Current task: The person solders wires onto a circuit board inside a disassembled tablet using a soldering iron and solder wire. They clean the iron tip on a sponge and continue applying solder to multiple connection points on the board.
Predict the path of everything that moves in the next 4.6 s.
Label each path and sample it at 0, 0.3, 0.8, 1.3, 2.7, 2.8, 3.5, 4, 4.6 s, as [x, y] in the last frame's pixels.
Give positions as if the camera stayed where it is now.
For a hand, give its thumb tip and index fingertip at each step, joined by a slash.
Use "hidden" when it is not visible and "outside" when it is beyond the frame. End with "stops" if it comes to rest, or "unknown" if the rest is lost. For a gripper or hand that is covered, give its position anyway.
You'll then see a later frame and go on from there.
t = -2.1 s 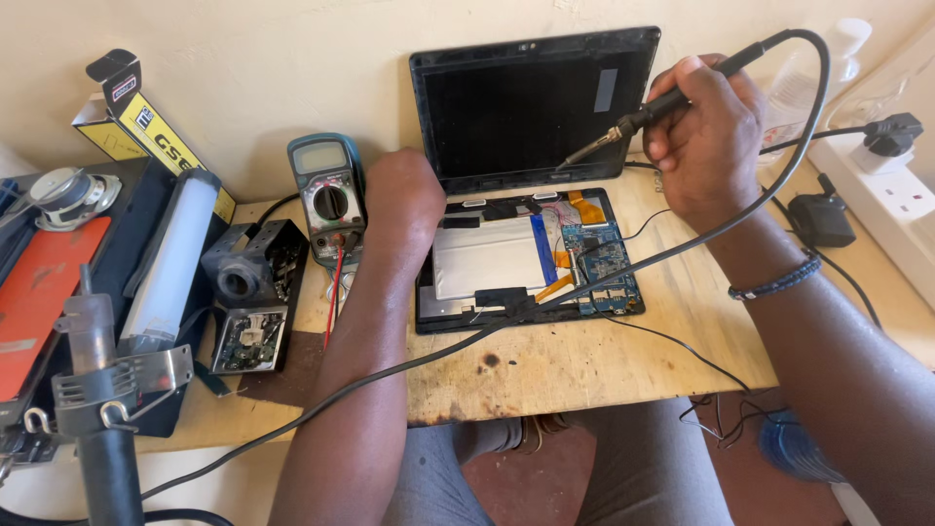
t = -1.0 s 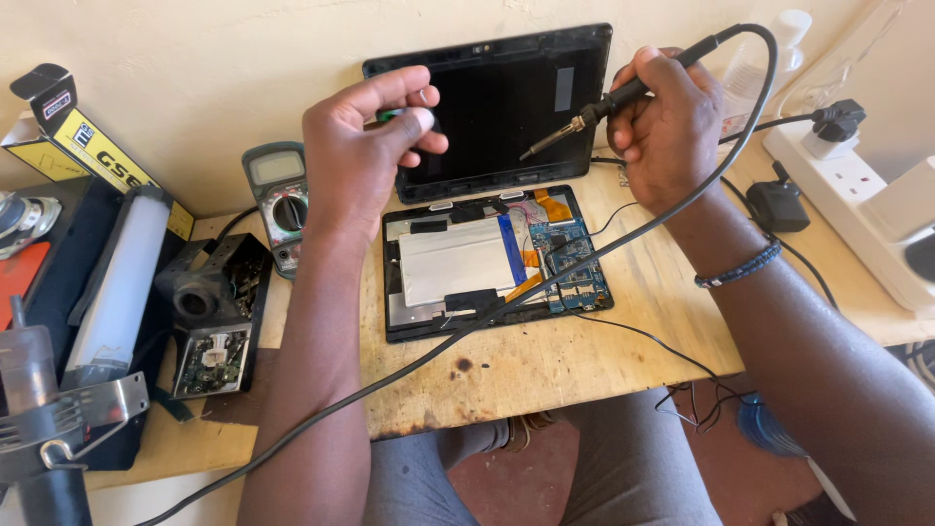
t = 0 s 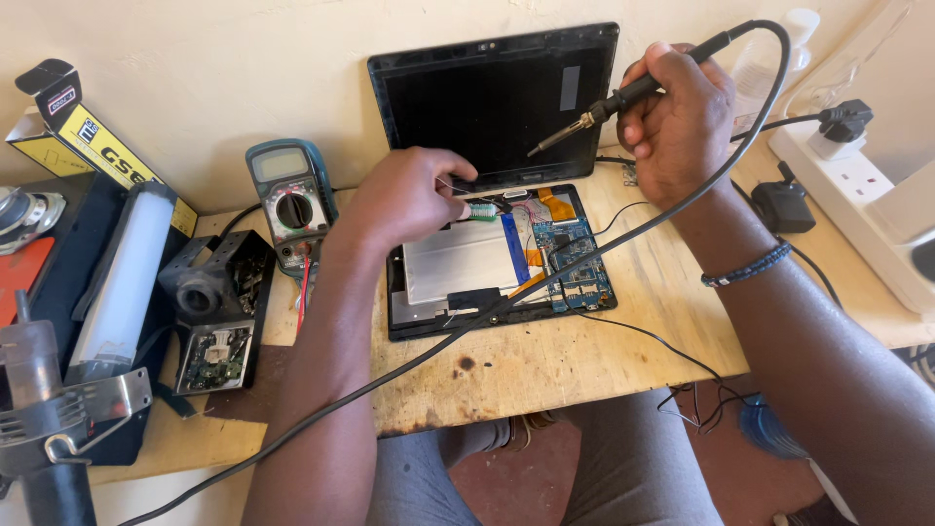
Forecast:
black soldering iron: [622, 98] [621, 99] [616, 101] [616, 98] [615, 112] [616, 119] [603, 151] [601, 155] [597, 160]
coiled solder wire: [463, 202] [479, 208] [315, 48] hidden [410, 242] [423, 250] [424, 255] stops
green toothbrush: [476, 212] [481, 212] [338, 138] [353, 102] [345, 205] stops
left hand: [467, 209]/[472, 175] [481, 226]/[485, 205] [321, 84]/[307, 78] [352, 99]/[345, 95] [500, 182]/[496, 183] [505, 203]/[503, 203] [511, 215]/[512, 214] [508, 225]/[509, 221] [509, 230]/[512, 226]
right hand: [666, 47]/[649, 80] [665, 48]/[648, 80] [663, 47]/[645, 77] [660, 52]/[642, 81] [647, 59]/[633, 96] [648, 62]/[635, 96] [634, 117]/[616, 131] [634, 114]/[618, 130] [624, 119]/[608, 138]

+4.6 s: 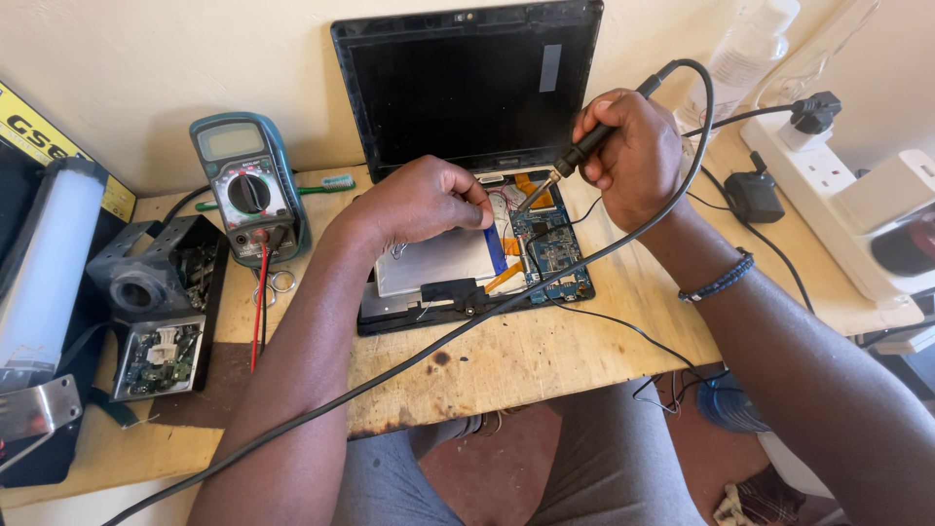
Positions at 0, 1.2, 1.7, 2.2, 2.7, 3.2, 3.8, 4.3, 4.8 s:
coiled solder wire: [397, 250] [399, 251] [400, 250] [401, 253] [403, 253] [400, 249] [412, 250] [440, 263] [443, 262]
left hand: [489, 221]/[492, 216] [490, 225]/[493, 219] [486, 221]/[489, 218] [488, 228]/[491, 221] [491, 227]/[492, 221] [490, 212]/[496, 199] [482, 207]/[488, 208] [506, 248]/[495, 235] [506, 244]/[499, 236]
right hand: [612, 104]/[595, 125] [606, 105]/[588, 127] [605, 106]/[591, 126] [605, 105]/[589, 127] [604, 107]/[587, 127] [604, 107]/[587, 127] [606, 107]/[589, 127] [613, 100]/[595, 123] [626, 103]/[612, 111]

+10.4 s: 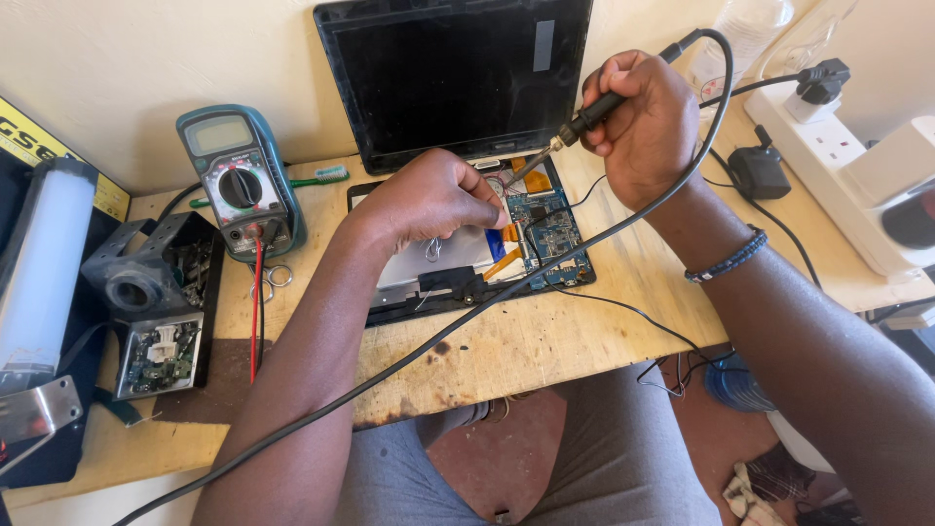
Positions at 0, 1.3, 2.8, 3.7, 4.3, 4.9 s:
coiled solder wire: [432, 248] [409, 236] [404, 243] stops
left hand: [503, 225]/[499, 214] [487, 184]/[487, 184] [497, 208]/[495, 198] stops

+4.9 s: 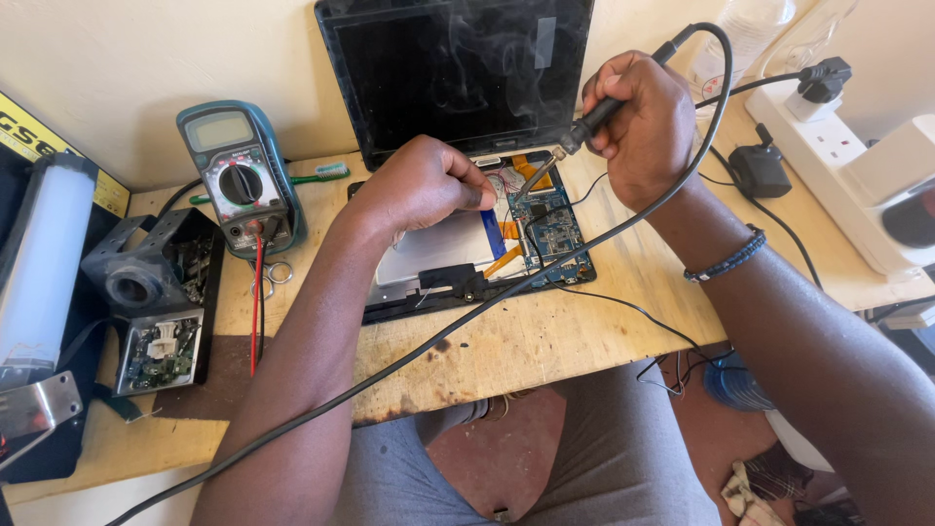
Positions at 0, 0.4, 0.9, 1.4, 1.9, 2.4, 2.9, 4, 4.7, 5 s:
black soldering iron: [589, 123] [599, 121] [599, 125] [596, 127] [594, 128] [595, 126] [594, 126] [606, 92] [594, 111] [596, 112]
left hand: [492, 203]/[493, 196] [497, 207]/[497, 198] [506, 215]/[509, 204] [506, 217]/[511, 202] [507, 215]/[512, 202] [506, 217]/[511, 203] [508, 213]/[512, 202] [355, 104]/[351, 114] [486, 186]/[492, 175] [495, 205]/[502, 198]
right hand: [623, 79]/[608, 88] [636, 69]/[620, 80] [632, 74]/[614, 88] [628, 76]/[611, 89] [629, 77]/[610, 90] [628, 77]/[608, 90] [626, 79]/[608, 90] [650, 52]/[628, 63] [618, 67]/[604, 80] [622, 62]/[612, 83]

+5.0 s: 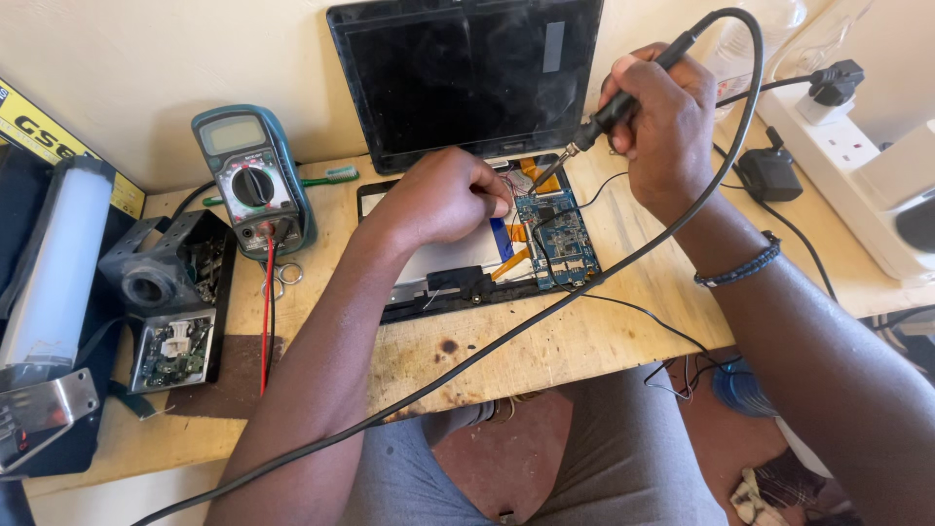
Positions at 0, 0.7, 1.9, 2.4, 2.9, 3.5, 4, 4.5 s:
black soldering iron: [605, 117] [601, 120] [585, 134] [584, 136] [586, 134] [585, 134] stops
left hand: [503, 209]/[511, 202] [507, 219]/[512, 217] [502, 212]/[510, 207] [505, 205]/[507, 195] [506, 203]/[508, 200] [502, 204]/[506, 196] [493, 188]/[490, 186] [493, 196]/[495, 191]
right hand: [632, 68]/[622, 88] [623, 70]/[613, 93] [596, 87]/[589, 108] [595, 88]/[588, 111] [598, 86]/[590, 107] [593, 85]/[587, 105] [585, 80]/[583, 105] [578, 83]/[577, 113]

